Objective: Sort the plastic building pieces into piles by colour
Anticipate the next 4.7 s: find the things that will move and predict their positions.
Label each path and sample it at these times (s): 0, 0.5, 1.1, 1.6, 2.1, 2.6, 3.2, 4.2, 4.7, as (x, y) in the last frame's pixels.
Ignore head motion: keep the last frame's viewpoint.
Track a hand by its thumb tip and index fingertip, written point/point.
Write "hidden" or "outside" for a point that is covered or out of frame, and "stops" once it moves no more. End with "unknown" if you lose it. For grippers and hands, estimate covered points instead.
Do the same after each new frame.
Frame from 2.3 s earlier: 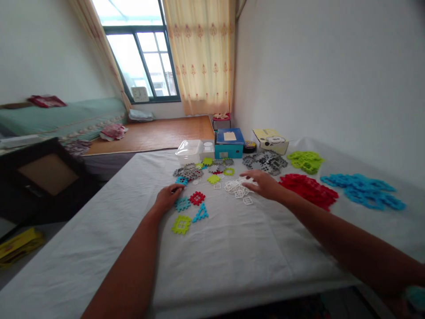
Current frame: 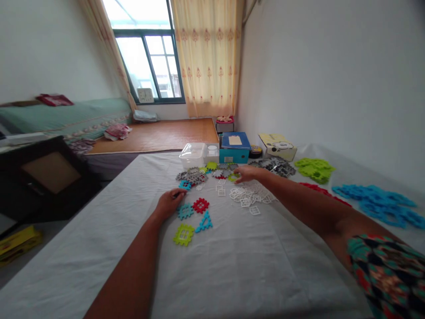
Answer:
lime green square frame piece: (232, 178) (259, 167) hidden hidden hidden hidden hidden hidden hidden
lime green toothed piece: (212, 166) (212, 166) (212, 166) (211, 166) (219, 167) (320, 155) hidden hidden hidden
lime green square piece: hidden hidden hidden hidden hidden (224, 167) (224, 167) (234, 162) (312, 158)
right hand: (236, 183)/(234, 177) (262, 172)/(259, 165) (314, 147)/(313, 141) (213, 171)/(210, 164) (220, 172)/(217, 165) (314, 157)/(321, 154) (262, 154)/(258, 151) (235, 169)/(232, 159) (307, 162)/(312, 156)

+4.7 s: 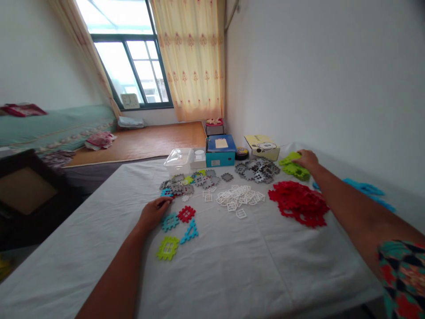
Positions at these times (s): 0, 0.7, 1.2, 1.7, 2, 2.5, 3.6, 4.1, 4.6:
red plastic piece: hidden (324, 188) (323, 199) hidden hidden hidden hidden hidden hidden
small red toothed piece: hidden hidden hidden hidden hidden (208, 183) (270, 173) hidden hidden
right hand: (290, 161)/(294, 155) (328, 182)/(321, 186) (330, 196)/(317, 191) (261, 184)/(254, 182) (198, 186)/(197, 180) (215, 186)/(208, 183) (268, 180)/(264, 173) (244, 208)/(238, 203) (195, 219)/(182, 216)

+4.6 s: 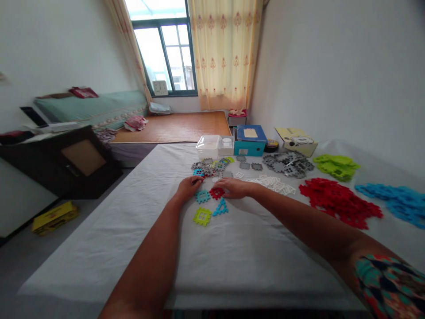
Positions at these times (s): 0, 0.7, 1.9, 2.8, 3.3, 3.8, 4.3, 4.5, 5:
right hand: (224, 197)/(212, 192) (325, 189)/(322, 183) (253, 170)/(249, 172) (234, 184)/(232, 180) (254, 167)/(254, 168) (259, 168)/(259, 160) (251, 169)/(252, 167) (252, 169)/(253, 169) (253, 161)/(249, 161)

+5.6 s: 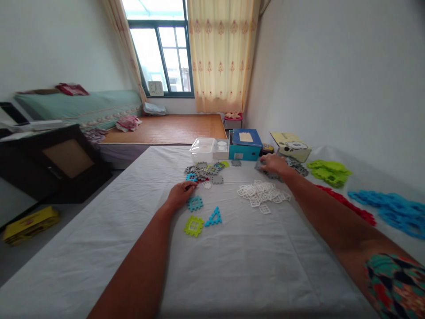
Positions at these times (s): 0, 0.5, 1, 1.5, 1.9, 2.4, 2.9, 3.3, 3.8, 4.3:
grey square plate: (236, 163) (235, 163) (260, 162) hidden hidden hidden hidden hidden hidden hidden
small white round piece: (208, 184) (208, 184) (208, 184) (208, 184) (208, 184) (208, 184) (207, 186) (211, 187) (237, 185) hidden
right hand: (261, 168)/(261, 162) (239, 167)/(236, 165) (262, 165)/(262, 162) (233, 169)/(231, 168) (240, 174)/(240, 174) (247, 174)/(243, 175) (207, 191)/(207, 189) (212, 196)/(212, 194) (234, 183)/(233, 184) (207, 195)/(207, 193)

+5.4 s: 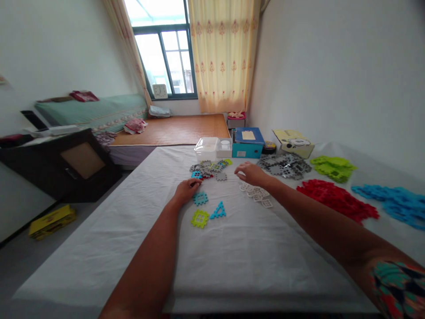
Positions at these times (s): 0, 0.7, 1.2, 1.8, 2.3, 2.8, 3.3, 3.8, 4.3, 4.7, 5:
grey toothed square piece: (221, 176) (263, 161) hidden hidden hidden hidden hidden hidden hidden hidden hidden
grey toothed piece: hidden hidden hidden hidden (216, 184) (228, 184) (238, 176) hidden hidden hidden hidden
grey lattice piece: hidden hidden hidden hidden hidden (210, 184) (210, 184) (210, 184) (212, 184) (259, 161) hidden
bright blue toothed square piece: (197, 175) (197, 175) (197, 175) (197, 175) (200, 184) (195, 188) stops
left hand: (198, 185)/(202, 184) (198, 184)/(202, 183) (198, 184)/(202, 183) (196, 181)/(199, 179) (199, 184)/(200, 178) (184, 179)/(188, 173) (186, 180)/(191, 176) stops
right hand: (238, 176)/(236, 176) (262, 163)/(263, 157) (252, 171)/(252, 171) (217, 178)/(212, 172) (222, 188)/(212, 183) (234, 181)/(229, 174) (239, 181)/(235, 173) (252, 163)/(251, 159) (210, 189)/(208, 178) (256, 164)/(258, 158) (243, 172)/(241, 165)

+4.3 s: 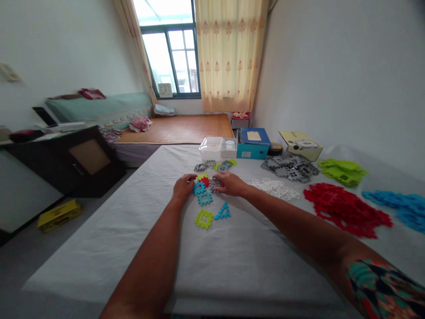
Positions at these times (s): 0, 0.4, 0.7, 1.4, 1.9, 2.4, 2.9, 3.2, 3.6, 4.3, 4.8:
grey lattice piece: (216, 183) (265, 162) hidden hidden hidden hidden hidden hidden hidden hidden hidden
grey lattice piece: hidden (217, 185) (217, 185) (223, 173) (250, 164) hidden hidden hidden hidden hidden hidden
bright blue toothed square piece: (200, 188) (200, 188) (200, 188) (199, 188) (199, 186) (257, 174) hidden hidden hidden hidden hidden
teal toothed square piece: (205, 198) (205, 198) (205, 198) (205, 198) (205, 198) (205, 198) (205, 198) (205, 198) (207, 198) (244, 195) hidden
left hand: (192, 180)/(197, 176) (192, 181)/(198, 177) (193, 179)/(198, 176) (197, 180)/(199, 179) (201, 187)/(201, 181) (207, 178)/(205, 174) (207, 184)/(205, 180) (204, 182)/(202, 180) (210, 205)/(213, 194) (232, 214)/(239, 192) (223, 216)/(234, 207)
right hand: (215, 189)/(213, 178) (261, 165)/(264, 159) (248, 172)/(246, 165) (226, 179)/(225, 168) (245, 163)/(244, 157) (259, 174)/(253, 168) outside (286, 194)/(277, 189) (240, 207)/(232, 205) (248, 193)/(243, 185) unknown

